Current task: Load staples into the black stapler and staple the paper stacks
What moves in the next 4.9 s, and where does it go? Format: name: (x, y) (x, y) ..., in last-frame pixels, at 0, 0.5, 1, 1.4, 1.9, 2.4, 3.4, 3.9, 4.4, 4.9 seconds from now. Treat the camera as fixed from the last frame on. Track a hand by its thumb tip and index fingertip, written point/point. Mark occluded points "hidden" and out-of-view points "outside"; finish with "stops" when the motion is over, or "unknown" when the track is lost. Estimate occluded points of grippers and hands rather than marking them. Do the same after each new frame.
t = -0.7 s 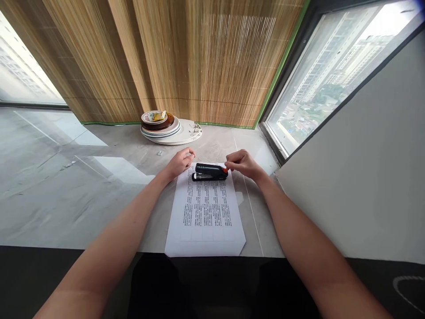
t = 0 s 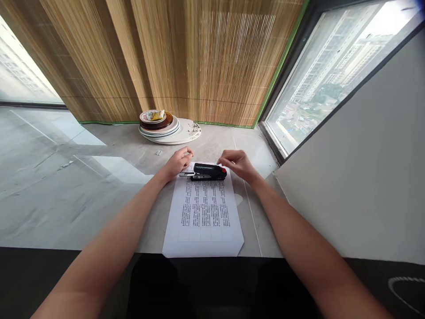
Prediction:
black stapler: (209, 172) (216, 155) (211, 155) (209, 155) (208, 155) (210, 153) (204, 174) stops
small strip of staples: (158, 152) (158, 152) (158, 152) (158, 152) (158, 152) (158, 152) (158, 152) (166, 149) (173, 146) (181, 143)
left hand: (196, 156)/(192, 157) (193, 154)/(192, 155) (195, 154)/(194, 159) (191, 148)/(193, 155) (192, 148)/(193, 156) (191, 150)/(192, 156) (195, 155)/(188, 167) (180, 144)/(181, 153) (164, 155)/(163, 154) (181, 145)/(184, 145)
right hand: (219, 162)/(219, 166) (214, 161)/(215, 156) (213, 162)/(203, 157) (212, 163)/(199, 159) (210, 165)/(198, 162) (214, 160)/(202, 158) (202, 174)/(192, 158) (217, 155)/(209, 147) (238, 158)/(232, 155) (229, 152)/(226, 151)

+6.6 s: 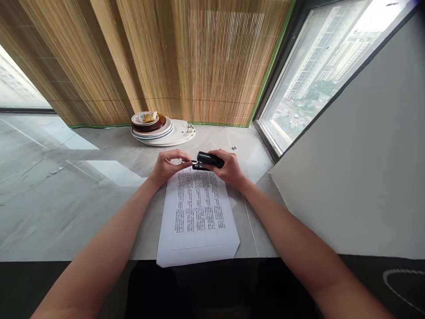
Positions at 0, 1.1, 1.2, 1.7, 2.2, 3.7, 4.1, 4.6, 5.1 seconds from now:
black stapler: (209, 161) (206, 165) (215, 153) (228, 157) (224, 159) (217, 162) stops
left hand: (193, 164)/(191, 162) (197, 166)/(195, 160) (196, 163)/(196, 159) (194, 169)/(194, 168) (194, 171)/(209, 170) stops
right hand: (206, 165)/(206, 157) (204, 168)/(202, 160) (212, 157)/(213, 148) (225, 160)/(223, 152) (218, 163)/(214, 153) (214, 161)/(204, 157) (213, 161)/(204, 156) (213, 162)/(204, 157) (213, 164)/(201, 161)

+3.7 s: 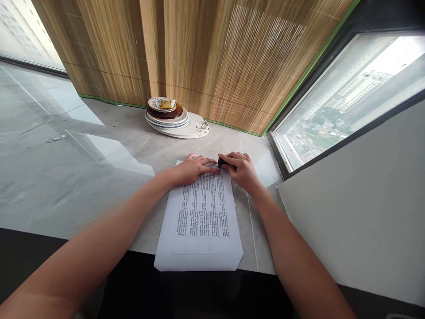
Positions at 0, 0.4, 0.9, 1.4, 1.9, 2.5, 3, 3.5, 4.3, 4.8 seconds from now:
black stapler: (226, 164) (224, 164) (224, 164) (222, 164) (237, 157) (237, 155) stops
left hand: (201, 169)/(220, 174) (200, 170)/(220, 175) (200, 170)/(220, 174) (200, 169)/(218, 173) (203, 168)/(215, 168) (202, 169)/(216, 168) (202, 168)/(215, 166) (194, 155)/(199, 152) (147, 171)/(140, 159) (147, 171)/(140, 158)
right hand: (225, 163)/(216, 156) (225, 163)/(216, 156) (224, 163)/(216, 157) (223, 166)/(212, 160) (236, 159)/(237, 146) (234, 158)/(238, 159) (234, 157)/(237, 157) (234, 153)/(238, 153) (233, 155)/(236, 153) (237, 159)/(236, 154)

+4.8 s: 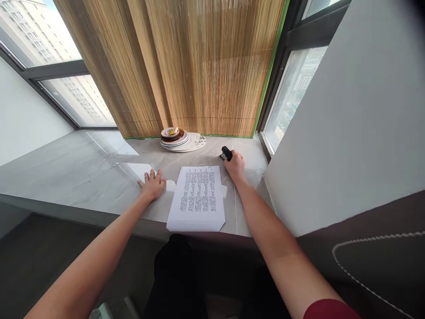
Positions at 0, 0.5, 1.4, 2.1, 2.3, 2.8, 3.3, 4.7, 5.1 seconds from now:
black stapler: (226, 154) (216, 164) (202, 186) (202, 186) (202, 186) (202, 186) (202, 186) (217, 190) (221, 190)
left hand: (164, 177)/(159, 170) (164, 177)/(159, 170) (165, 176)/(160, 169) (164, 176)/(160, 169) (163, 176)/(159, 170) (164, 178)/(166, 173) (193, 190)/(199, 181) (206, 190)/(206, 180) (206, 191)/(207, 179)
right hand: (228, 160)/(228, 156) (219, 170)/(217, 161) (228, 186)/(226, 178) (226, 184)/(224, 174) (225, 183)/(224, 174) (227, 184)/(225, 179) (237, 167)/(233, 163) (215, 197)/(215, 183) (220, 195)/(218, 182)

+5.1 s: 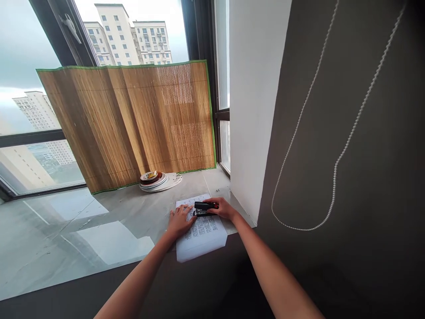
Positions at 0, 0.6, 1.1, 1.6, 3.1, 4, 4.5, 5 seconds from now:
black stapler: (206, 208) (205, 209) (205, 209) (203, 209) (204, 209) (200, 202) (201, 201) (202, 211)
left hand: (195, 216)/(192, 207) (195, 215)/(193, 206) (195, 214)/(193, 206) (194, 215)/(192, 207) (187, 199)/(191, 198) (188, 200)/(191, 199) (183, 196)/(183, 193) (192, 200)/(192, 196)
right hand: (206, 212)/(202, 204) (204, 207)/(202, 204) (198, 203)/(201, 199) (208, 214)/(206, 210) (205, 199)/(204, 202) (198, 205)/(195, 207) (203, 205)/(199, 200) (196, 211)/(198, 204)

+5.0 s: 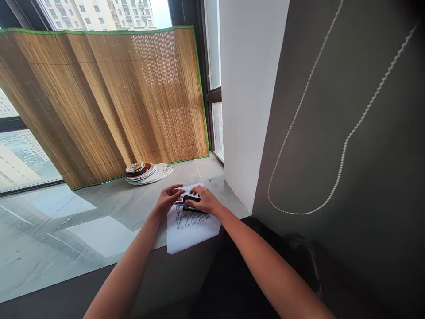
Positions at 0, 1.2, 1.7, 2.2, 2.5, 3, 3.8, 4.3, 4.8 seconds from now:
black stapler: (193, 203) (194, 205) (194, 205) (194, 205) (194, 205) (193, 202) (198, 194) (200, 193) (202, 192)
small strip of staples: (209, 181) (209, 181) (195, 184) (178, 187) (180, 188) hidden hidden hidden hidden
left hand: (182, 192)/(182, 187) (177, 188)/(176, 192) (176, 187)/(175, 192) (181, 190)/(181, 183) (182, 189)/(181, 185) (179, 192)/(180, 190) (189, 201)/(190, 198) stops
right hand: (186, 203)/(189, 196) (217, 190)/(213, 188) (208, 183)/(205, 183) (177, 187)/(178, 186) (178, 186)/(180, 185) (194, 207)/(188, 196) (201, 197)/(194, 190) (201, 196)/(195, 189) (203, 195)/(197, 188)

